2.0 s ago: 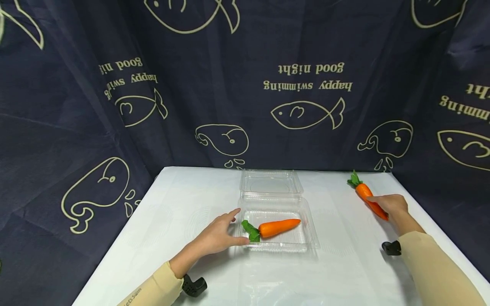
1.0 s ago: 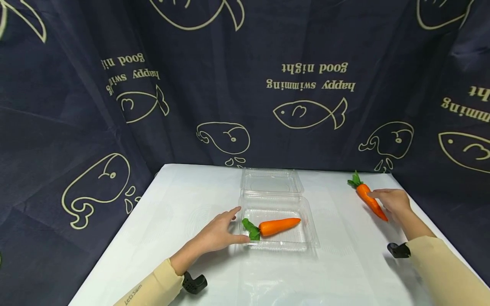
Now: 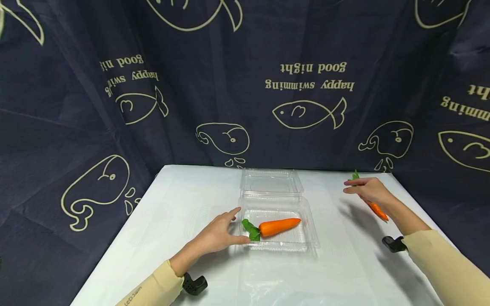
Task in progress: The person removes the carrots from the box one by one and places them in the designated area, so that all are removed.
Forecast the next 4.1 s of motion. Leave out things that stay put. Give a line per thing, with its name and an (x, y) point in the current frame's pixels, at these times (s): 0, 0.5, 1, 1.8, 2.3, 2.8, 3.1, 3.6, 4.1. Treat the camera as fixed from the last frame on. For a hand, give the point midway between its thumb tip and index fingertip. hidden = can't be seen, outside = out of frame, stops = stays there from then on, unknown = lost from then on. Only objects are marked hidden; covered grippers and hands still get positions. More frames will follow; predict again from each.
right hand: (345, 187) (330, 191) (316, 195) (296, 199) (288, 203) (282, 209) (280, 213) (276, 221) (274, 224)

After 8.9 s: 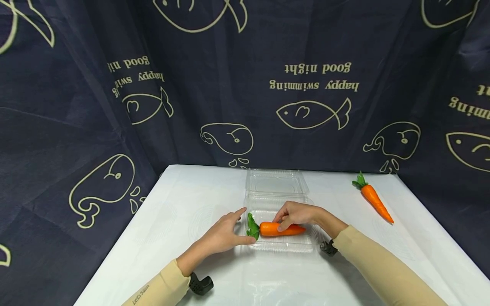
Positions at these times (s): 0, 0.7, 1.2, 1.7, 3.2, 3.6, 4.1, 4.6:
orange toy carrot with green leaves: (276, 229) (276, 228) (275, 224) (275, 221) (293, 199) (305, 194) (323, 192) (338, 192)
right hand: (277, 230) (277, 230) (276, 225) (275, 221) (294, 200) (307, 195) (325, 192) (341, 190)

